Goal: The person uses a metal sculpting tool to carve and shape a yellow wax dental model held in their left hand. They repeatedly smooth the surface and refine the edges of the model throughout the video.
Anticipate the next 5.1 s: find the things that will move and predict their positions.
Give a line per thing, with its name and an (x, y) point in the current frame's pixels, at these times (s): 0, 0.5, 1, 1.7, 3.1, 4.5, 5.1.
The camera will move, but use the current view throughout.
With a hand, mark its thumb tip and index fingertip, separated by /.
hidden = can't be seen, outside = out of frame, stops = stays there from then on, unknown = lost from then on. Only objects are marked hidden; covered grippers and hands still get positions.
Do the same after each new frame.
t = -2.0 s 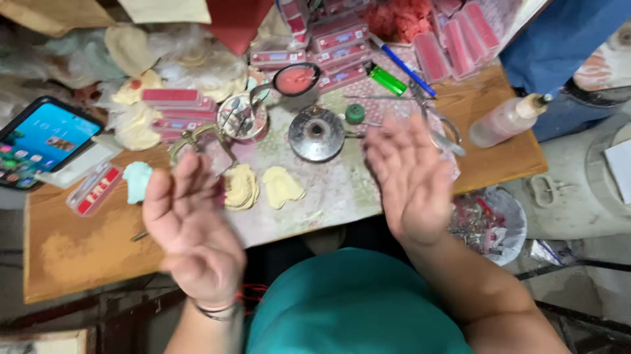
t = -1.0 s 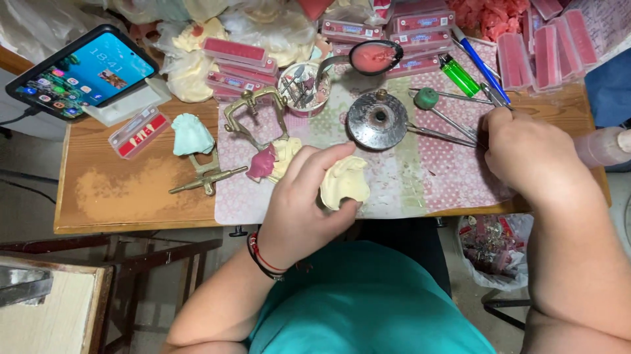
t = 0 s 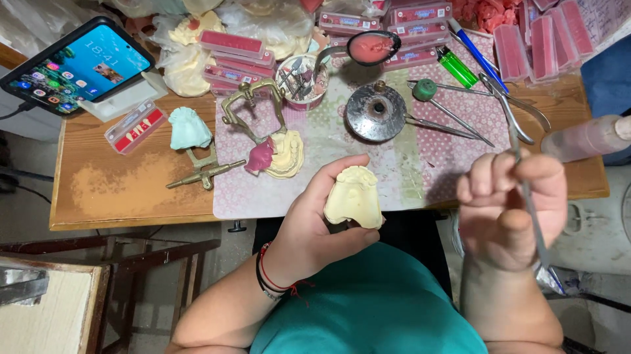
yellow dental model: (354, 198) (356, 217) (357, 224) (356, 221) (361, 225) (360, 227) (351, 222)
flat-handled metal scalpel: (529, 206) (447, 264) (440, 273) (445, 246) (466, 244) (445, 250) (450, 273)
left hand: (377, 236)/(366, 161) (379, 254)/(369, 181) (375, 260)/(369, 189) (377, 254)/(368, 184) (377, 253)/(356, 199) (335, 218)/(358, 210) (356, 222)/(342, 204)
right hand: (515, 222)/(524, 174) (408, 248)/(407, 242) (404, 249)/(417, 254) (417, 245)/(441, 237) (417, 230)/(441, 228) (399, 246)/(416, 240) (413, 263)/(436, 264)

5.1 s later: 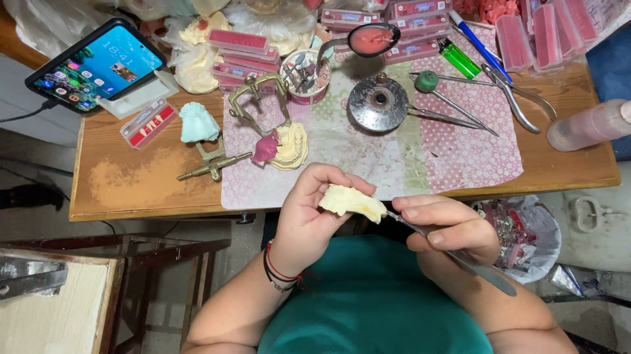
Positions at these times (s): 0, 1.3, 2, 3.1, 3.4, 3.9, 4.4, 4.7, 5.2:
yellow dental model: (353, 204) (368, 197) (351, 205) (347, 187) (348, 189) (342, 191) stops
flat-handled metal scalpel: (452, 253) (445, 239) (432, 256) (411, 273) (409, 278) (407, 278) (403, 278) stops
left hand: (358, 206)/(345, 187) (373, 234)/(369, 162) (378, 250)/(355, 178) (319, 174)/(369, 160) (317, 179)/(366, 167) (312, 185)/(357, 167) (314, 177)/(360, 169) (311, 186)/(355, 169) (312, 184)/(355, 170)
right hand: (415, 244)/(437, 243) (410, 223)/(431, 221) (382, 229)/(405, 238) (370, 245)/(374, 247) (367, 251)/(382, 252) (367, 251)/(378, 252) (363, 250)/(372, 246) (361, 250)/(370, 247) (362, 250)/(364, 244)

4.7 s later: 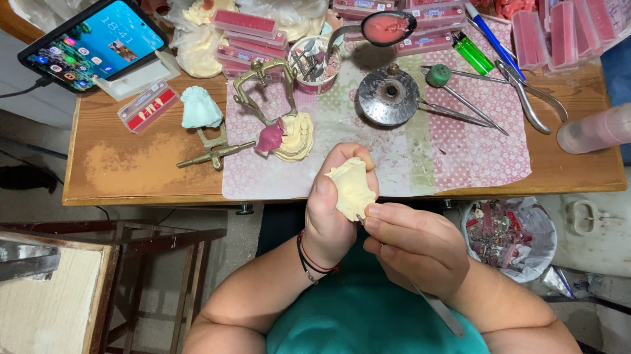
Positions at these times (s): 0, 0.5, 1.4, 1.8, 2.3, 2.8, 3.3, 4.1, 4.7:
yellow dental model: (351, 189) (351, 188) (354, 192) (352, 186) (355, 190) (346, 186) (346, 200) (355, 204) (356, 198)
flat-handled metal scalpel: (410, 279) (409, 280) (416, 282) (412, 281) (413, 279) (437, 250) (429, 274) (441, 260) (444, 262)
left hand: (324, 182)/(367, 166) (326, 180)/(367, 167) (327, 185)/(374, 168) (327, 186)/(366, 161) (328, 178)/(375, 168) (328, 184)/(365, 160) (331, 218)/(362, 175) (356, 238)/(376, 179) (340, 202)/(378, 172)
right hand: (370, 249)/(381, 247) (370, 249)/(374, 243) (375, 255)/(388, 255) (371, 245)/(382, 243) (371, 251)/(379, 247) (370, 232)/(392, 237) (383, 250)/(394, 250) (379, 238)/(399, 246) (386, 232)/(406, 241)

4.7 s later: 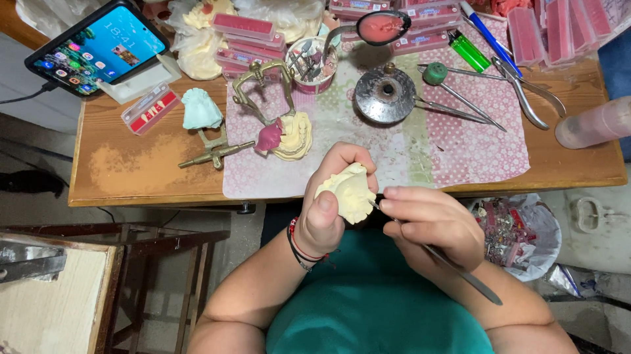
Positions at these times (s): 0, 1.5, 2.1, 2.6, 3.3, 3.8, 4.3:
yellow dental model: (349, 193) (388, 191) (385, 188) (388, 186) (387, 187) stops
flat-handled metal scalpel: (436, 254) (458, 239) (488, 233) (464, 244) (442, 252) (440, 253) (435, 254)
left hand: (332, 196)/(371, 167) (395, 225)/(394, 155) (380, 219)/(386, 160) (379, 214)/(382, 154) (376, 207)/(382, 152) (378, 210)/(386, 158) (377, 207)/(387, 158)
right hand: (379, 225)/(399, 234) (402, 218)/(433, 220) (459, 243)/(471, 197) (440, 241)/(457, 227) (419, 243)/(431, 241) (414, 242)/(425, 237) (406, 240)/(412, 237)

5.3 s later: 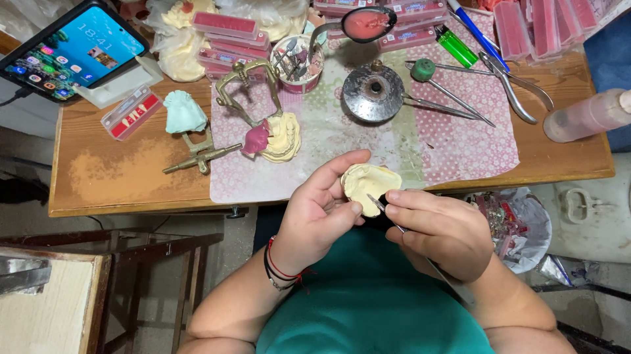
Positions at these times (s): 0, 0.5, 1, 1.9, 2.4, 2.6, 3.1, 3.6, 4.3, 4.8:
yellow dental model: (370, 187) (367, 183) (341, 171) (347, 165) (349, 168) (349, 169) (347, 165) (348, 181) (342, 184) (343, 185)
flat-handled metal scalpel: (420, 250) (412, 236) (458, 158) (460, 141) stops
thin pointed metal sculpting tool: (460, 102) (460, 102) (460, 102) hidden hidden (463, 86) (548, 125) (439, 240) (396, 260) (410, 255)
left hand: (361, 206)/(365, 155) (357, 202)/(360, 150) (337, 193)/(328, 146) (355, 197)/(339, 139) (354, 197)/(341, 142) (354, 197)/(341, 142) (355, 196)/(338, 137) (359, 219)/(346, 146) (322, 194)/(346, 158) (327, 185)/(346, 156)
right hand: (389, 238)/(401, 238) (387, 229)/(384, 230) (465, 189)/(451, 134) (425, 77)/(430, 60) (468, 97)/(465, 86) (473, 104)/(471, 90) (520, 151)/(549, 111) (402, 228)/(395, 224) (363, 238)/(360, 234) (366, 222)/(358, 215)

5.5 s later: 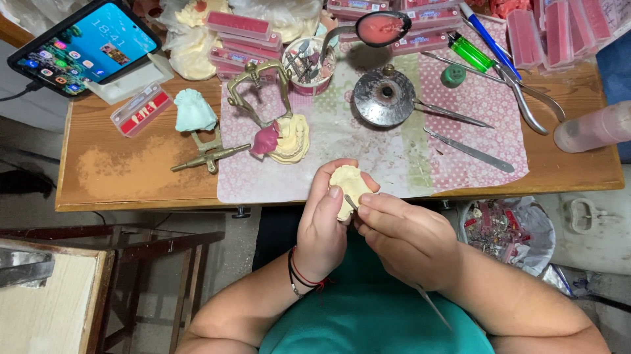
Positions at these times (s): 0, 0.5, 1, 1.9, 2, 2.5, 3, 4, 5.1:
yellow dental model: (348, 189) (343, 185) (340, 186) (337, 183) (337, 180) (341, 180) (345, 186) (342, 181) (348, 180)
thin pointed metal sculpting tool: (398, 263) (390, 250) (390, 233) (379, 245) (380, 243) (384, 247) (399, 245) (389, 246) (395, 256)
left hand: (337, 188)/(353, 166) (330, 183)/(344, 162) (330, 184)/(342, 162) (310, 174)/(337, 161) (310, 173)/(335, 160) (314, 174)/(335, 160) (321, 173)/(349, 164) (318, 173)/(342, 162) (325, 173)/(348, 162)
right hand: (368, 239)/(365, 232) (354, 233)/(352, 212) (349, 211)/(357, 219) (344, 217)/(352, 228) (343, 214)/(352, 228) (346, 211)/(352, 222) (349, 218)/(360, 229) (348, 213)/(356, 224) (354, 216)/(358, 226)

